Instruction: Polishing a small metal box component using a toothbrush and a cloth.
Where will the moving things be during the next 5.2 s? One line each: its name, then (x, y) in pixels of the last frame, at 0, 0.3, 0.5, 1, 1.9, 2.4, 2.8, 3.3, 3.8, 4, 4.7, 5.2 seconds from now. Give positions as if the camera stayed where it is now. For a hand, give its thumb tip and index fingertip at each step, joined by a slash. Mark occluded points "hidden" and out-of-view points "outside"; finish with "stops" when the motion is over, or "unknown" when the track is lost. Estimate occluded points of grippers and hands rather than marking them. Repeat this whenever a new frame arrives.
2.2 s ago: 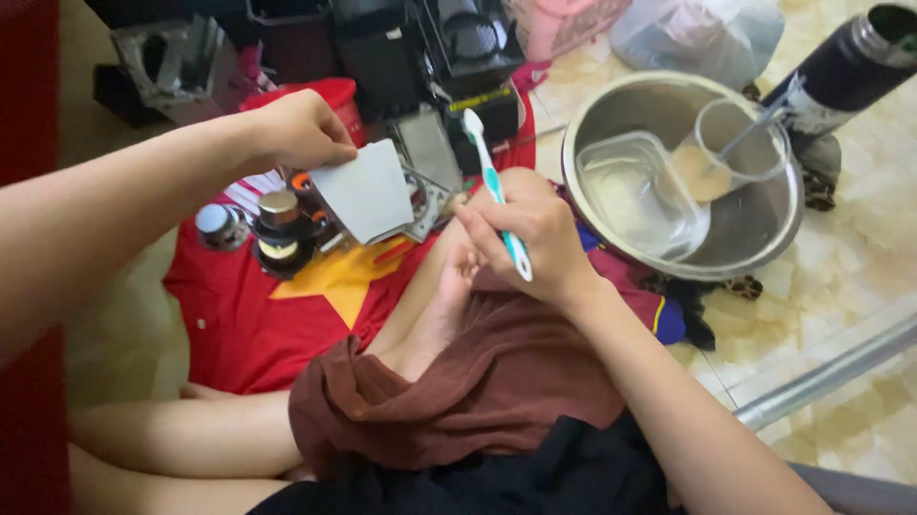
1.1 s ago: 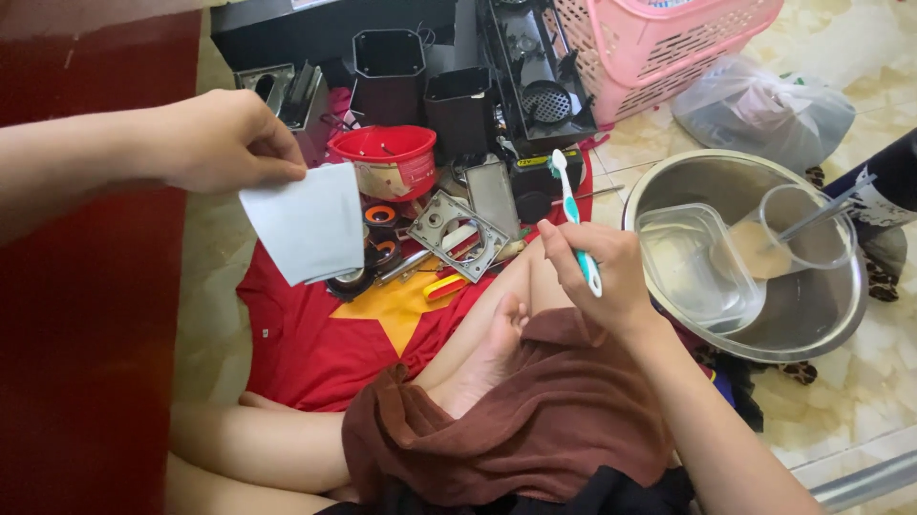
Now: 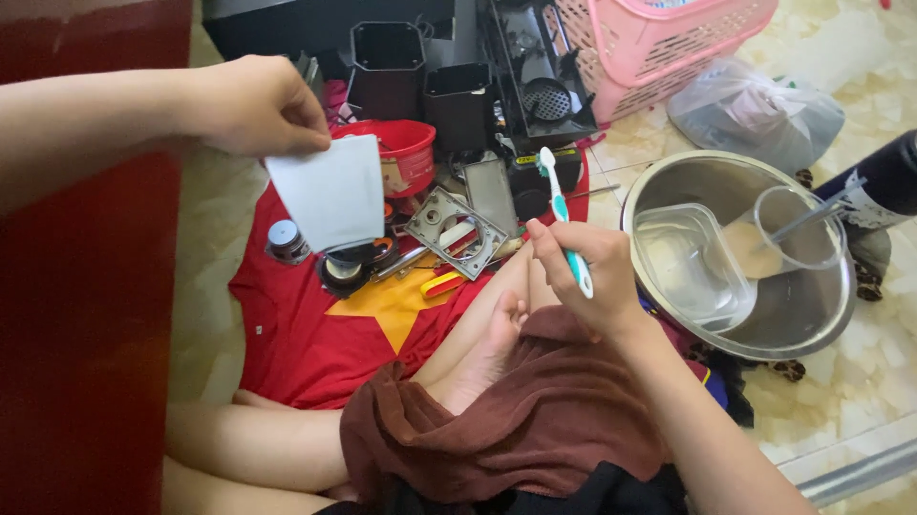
small silver metal box: (330, 192) (317, 184) (297, 190) (332, 226) (375, 254) (383, 266) (377, 268) (386, 289) (340, 314) (332, 316) (308, 332) (308, 332)
white and teal toothbrush: (563, 220) (550, 225) (550, 223) (528, 234) (442, 295) (418, 307) (428, 310) (416, 319) (372, 361) (366, 357) (351, 348) (348, 356)
left hand: (313, 146)/(313, 147) (297, 136)/(296, 139) (274, 139)/(274, 143) (319, 179)/(322, 186) (371, 189)/(365, 216) (348, 158)/(365, 228) (342, 187)/(366, 237) (375, 249)/(373, 263) (293, 274)/(301, 290) (295, 289)/(278, 297) (373, 409)/(361, 411) (369, 402)/(354, 402)
right hand: (536, 232)/(538, 264) (525, 241)/(544, 274) (524, 238)/(541, 271) (500, 243)/(533, 287) (419, 327)/(439, 330) (394, 339)/(421, 342) (399, 347)/(419, 353) (385, 356)/(399, 361) (354, 401)/(372, 400) (352, 384)/(354, 381) (338, 368)/(337, 368) (335, 377)/(333, 385)

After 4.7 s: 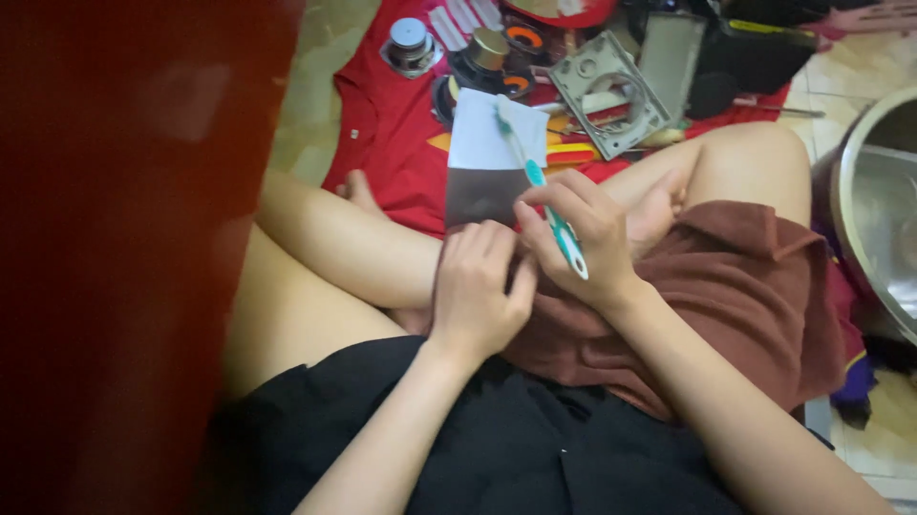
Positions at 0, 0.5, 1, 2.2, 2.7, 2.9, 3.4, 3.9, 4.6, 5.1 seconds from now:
left hand: (538, 260)/(523, 258) (526, 254)/(510, 249) (513, 258)/(504, 241) (522, 263)/(516, 242) (542, 275)/(522, 243) (530, 273)/(522, 251) (445, 172)/(439, 160) (476, 169)/(471, 189) stops
right hand: (518, 204)/(517, 203) (527, 207)/(516, 217) (520, 212)/(512, 219) (530, 204)/(524, 219) (525, 209)/(519, 227) (520, 217)/(516, 234) (531, 202)/(527, 213) (516, 208)/(521, 218) (513, 213)/(516, 207) (513, 213)/(517, 221)

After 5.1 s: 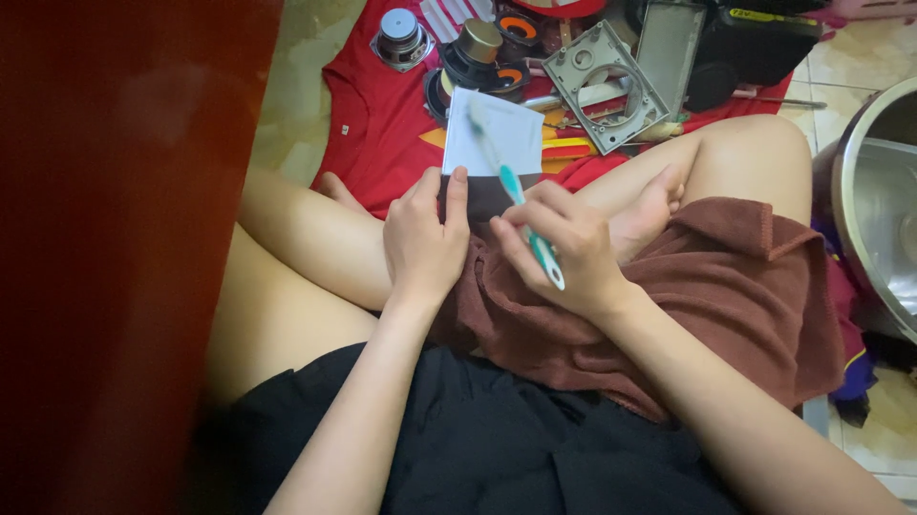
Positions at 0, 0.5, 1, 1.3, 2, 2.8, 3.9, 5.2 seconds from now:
right hand: (501, 216)/(506, 223) (501, 218)/(507, 228) (506, 216)/(500, 223) (505, 215)/(503, 223) (489, 224)/(491, 223) (497, 226)/(496, 239) (496, 230)/(498, 244) (487, 232)/(493, 246)

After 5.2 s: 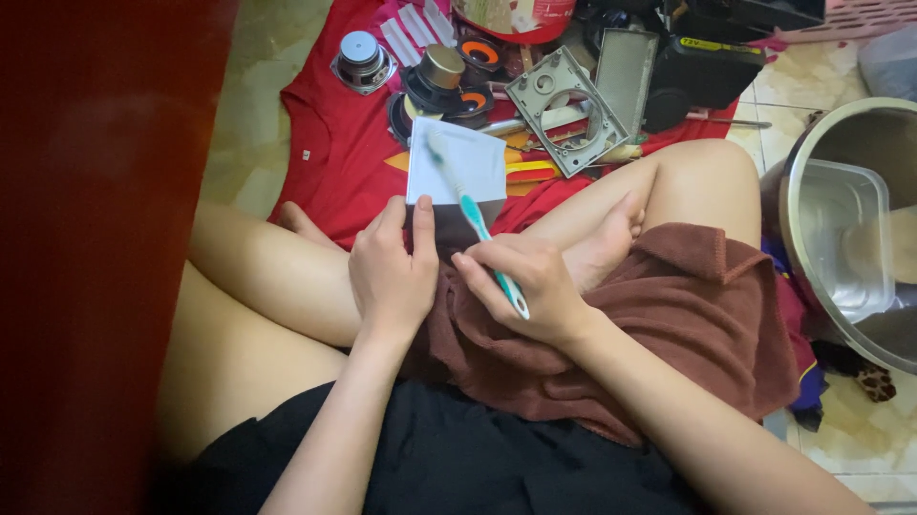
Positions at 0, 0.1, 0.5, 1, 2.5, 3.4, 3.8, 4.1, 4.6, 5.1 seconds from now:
white and teal toothbrush: (477, 225) (467, 239) (468, 225) (473, 224) (476, 238) (580, 171) (742, 126) (826, 173) (823, 240) (823, 240)
brown cloth: (609, 338) (609, 338) (609, 338) (609, 338) (609, 338) (609, 338) (609, 338) (609, 338) (609, 338) (612, 363)
left hand: (427, 201)/(420, 229) (427, 201)/(419, 231) (423, 203)/(417, 230) (424, 204)/(419, 231) (422, 205)/(414, 235) (422, 203)/(414, 233) (425, 206)/(419, 230) (441, 222)/(424, 184) (552, 314)/(550, 274) (523, 318)/(507, 321)
right hand: (458, 263)/(464, 276) (453, 271)/(462, 281) (452, 268)/(458, 277) (455, 265)/(459, 274) (456, 274)/(481, 297) (527, 203)/(540, 212) (667, 146)/(688, 131) (784, 161)/(819, 152) (651, 196)/(652, 186) (631, 289)/(658, 263)

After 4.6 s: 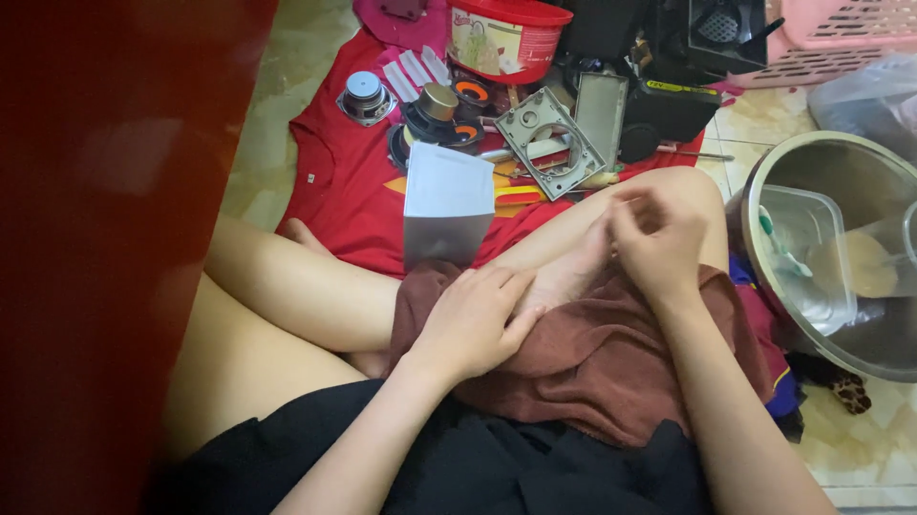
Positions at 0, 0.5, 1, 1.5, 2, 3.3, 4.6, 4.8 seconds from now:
brown cloth: (595, 355) (593, 359) (515, 259) (499, 273) (496, 277) (451, 283) (451, 246) (448, 272)
left hand: (537, 309)/(534, 274) (510, 315)/(496, 319) (359, 130)/(350, 126) (446, 188)/(404, 145) (414, 178)/(398, 148) (397, 180)/(399, 147) (400, 173)/(397, 150) (398, 171)/(399, 150)
right hand: (621, 205)/(621, 197) (607, 289)/(630, 267) (553, 152)/(568, 127) (449, 175)/(441, 155) (479, 153)/(465, 192) (386, 159)/(386, 133) (457, 97)/(446, 88) (395, 120)/(389, 104)

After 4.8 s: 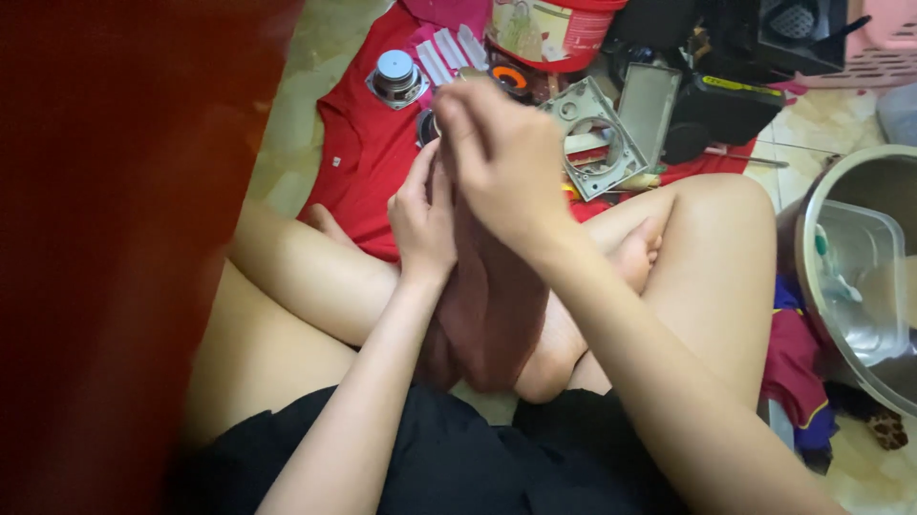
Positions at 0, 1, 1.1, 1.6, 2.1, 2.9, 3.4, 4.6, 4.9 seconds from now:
brown cloth: (487, 279) (486, 266) (484, 265) (486, 257) (485, 278) (484, 262) stops
left hand: (442, 166)/(443, 143) (444, 169)/(443, 144) (447, 169)/(445, 144) (453, 166)/(455, 140) (440, 191)/(453, 177) (438, 172)/(449, 166) (439, 170)/(452, 176) (434, 175)/(446, 178) (434, 172)/(447, 188)
right hand: (449, 115)/(443, 97) (466, 110)/(466, 109) (471, 111)/(469, 108) (546, 139)/(527, 130) (454, 125)/(438, 114) (463, 109)/(477, 140) (535, 129)/(530, 123) (448, 113)/(463, 138) (453, 105)/(462, 139)

